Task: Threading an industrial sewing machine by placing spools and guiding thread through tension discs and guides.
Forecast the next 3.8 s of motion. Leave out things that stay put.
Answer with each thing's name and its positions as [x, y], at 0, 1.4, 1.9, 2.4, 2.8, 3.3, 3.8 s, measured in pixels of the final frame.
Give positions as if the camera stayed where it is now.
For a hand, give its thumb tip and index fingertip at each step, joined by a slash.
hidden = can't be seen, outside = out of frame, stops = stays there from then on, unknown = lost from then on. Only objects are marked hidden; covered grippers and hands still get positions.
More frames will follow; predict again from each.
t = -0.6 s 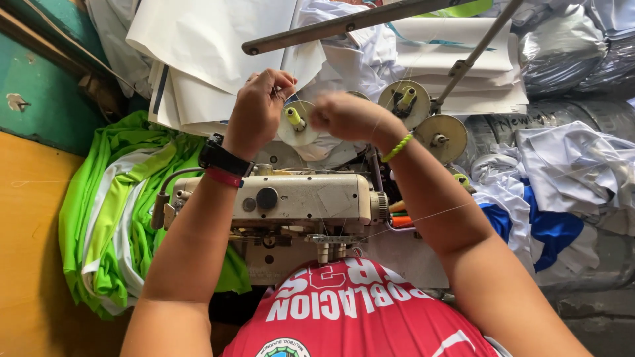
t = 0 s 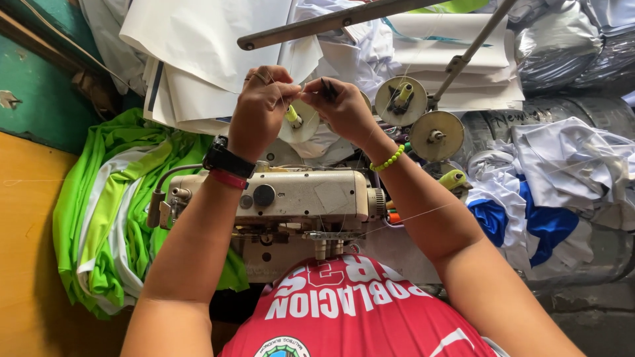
thin white sewing thread: [302, 92] [328, 95] [324, 98] [325, 96] [330, 100] [327, 98] [323, 97]
small black thread snips: [328, 90] [359, 102] [358, 109] [359, 108] [360, 110] [355, 105] [334, 104]
left hand: [299, 93]/[297, 91] [315, 91]/[318, 94] [322, 106]/[317, 66] [312, 89]/[297, 95] [320, 98]/[321, 97] [324, 93]/[320, 91] [324, 95]/[322, 97]
right hand: [304, 98]/[302, 93] [340, 101]/[337, 99] [338, 103]/[335, 99] [339, 100]/[338, 97] [344, 105]/[339, 99] [351, 118]/[351, 99] [332, 117]/[333, 99]

